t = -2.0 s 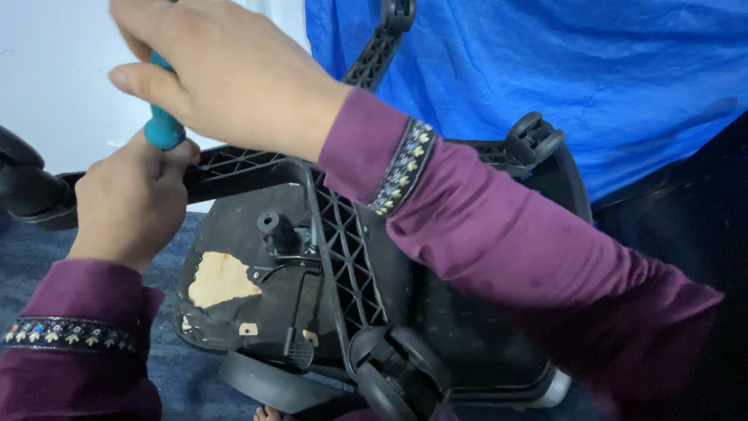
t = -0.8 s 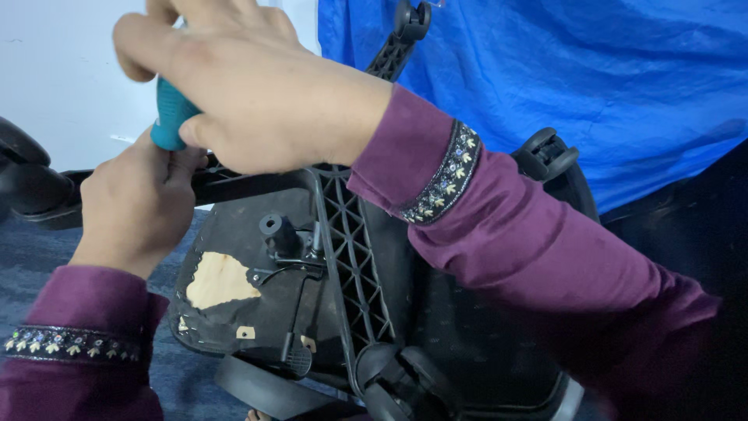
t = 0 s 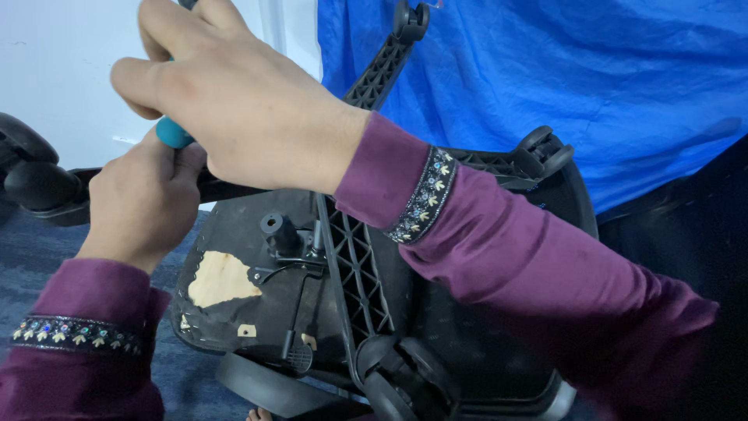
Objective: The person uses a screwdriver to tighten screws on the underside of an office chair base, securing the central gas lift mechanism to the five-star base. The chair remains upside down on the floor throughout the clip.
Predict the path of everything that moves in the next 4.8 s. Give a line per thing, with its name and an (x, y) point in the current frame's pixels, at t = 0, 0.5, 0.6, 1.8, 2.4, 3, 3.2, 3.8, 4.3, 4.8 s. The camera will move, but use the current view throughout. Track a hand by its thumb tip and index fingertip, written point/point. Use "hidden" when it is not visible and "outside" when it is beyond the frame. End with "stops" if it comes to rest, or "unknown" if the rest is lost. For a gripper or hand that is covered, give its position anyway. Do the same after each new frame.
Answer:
teal-handled screwdriver: (174, 127) (176, 122) (178, 123) (168, 106) (167, 105) (167, 106) (152, 96) (144, 85) (148, 75) (145, 83)
black five-star chair base with casters: (337, 199) (333, 187) (333, 184) (332, 166) (333, 167) (332, 164) (329, 174) (325, 165) stops
left hand: (196, 147)/(187, 146) (200, 152)/(192, 141) (201, 153)/(193, 143) (203, 163)/(194, 150) (201, 161)/(194, 147) stops
right hand: (210, 138)/(160, 104) (202, 128)/(162, 87) (222, 130)/(157, 92) (199, 113)/(136, 75) (192, 104)/(135, 77) (210, 103)/(117, 67) (157, 102)/(110, 70) (140, 97)/(102, 63) (126, 100)/(108, 59) (154, 107)/(103, 57)

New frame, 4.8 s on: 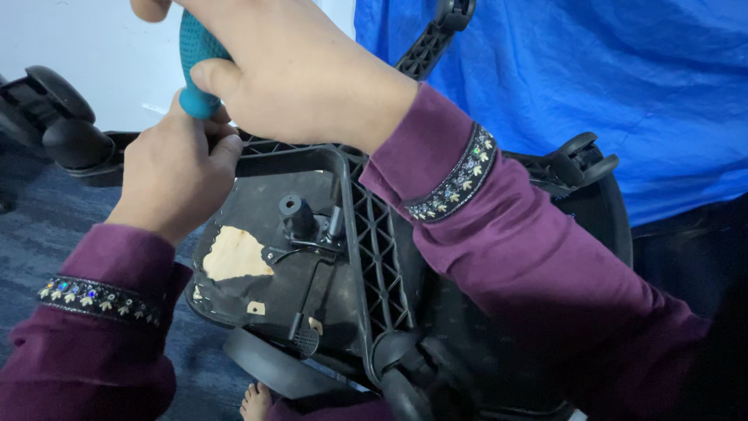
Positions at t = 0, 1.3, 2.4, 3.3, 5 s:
teal-handled screwdriver: (200, 49) (196, 40) (213, 46) hidden (204, 88)
black five-star chair base with casters: (355, 157) (355, 155) (357, 157) (351, 150) (348, 142)
left hand: (232, 139)/(215, 118) (230, 139)/(213, 118) (224, 138)/(206, 120) (226, 147)/(201, 113) (229, 147)/(207, 116)
right hand: (205, 75)/(164, 18) (181, 65)/(172, 16) (209, 74)/(217, 50) unknown

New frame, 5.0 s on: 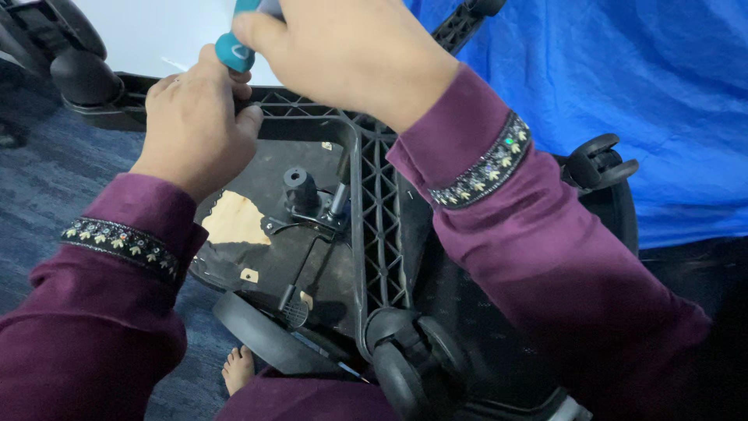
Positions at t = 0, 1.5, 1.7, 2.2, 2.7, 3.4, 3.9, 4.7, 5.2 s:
teal-handled screwdriver: (238, 44) (245, 49) (255, 24) (265, 13) (260, 42) (274, 20) (277, 30) (283, 30) (312, 18)
black five-star chair base with casters: (372, 124) (376, 125) (380, 125) (382, 132) (380, 128) (381, 140) (377, 120) (381, 119) (381, 127)
left hand: (252, 112)/(233, 76) (256, 114)/(238, 77) (257, 114)/(239, 75) (260, 113)/(242, 76) (261, 114)/(242, 80) (260, 114)/(241, 80) (258, 113)/(247, 70) (257, 119)/(249, 77) (262, 121)/(256, 75)
right hand: (255, 24)/(262, 16) (263, 31)/(272, 17) (272, 29)/(290, 23) (264, 30)/(288, 22) (260, 19)/(273, 8) (282, 33)/(284, 7) (279, 1)/outside (289, 12)/(310, 21) (298, 21)/outside

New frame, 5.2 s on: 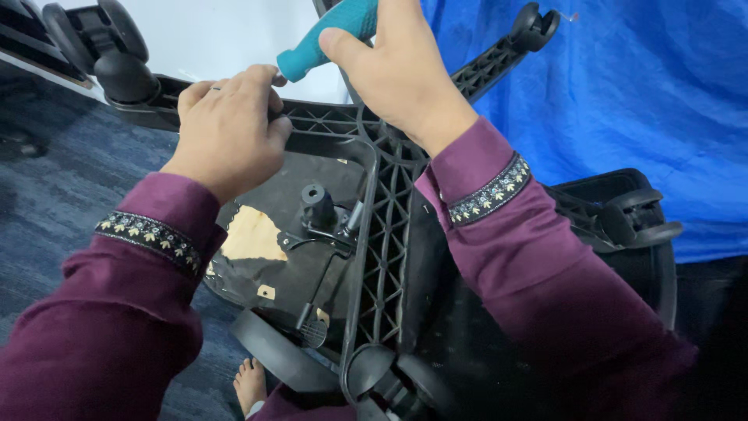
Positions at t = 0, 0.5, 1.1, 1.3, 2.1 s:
teal-handled screwdriver: (333, 28) (324, 19) (310, 30) (297, 30) (299, 20)
left hand: (280, 125)/(276, 82) (281, 124)/(269, 98) (288, 139)/(265, 94) stops
right hand: (320, 30)/(341, 7) (295, 38)/outside (316, 62)/(309, 5) (300, 43)/(301, 0) (293, 37)/outside

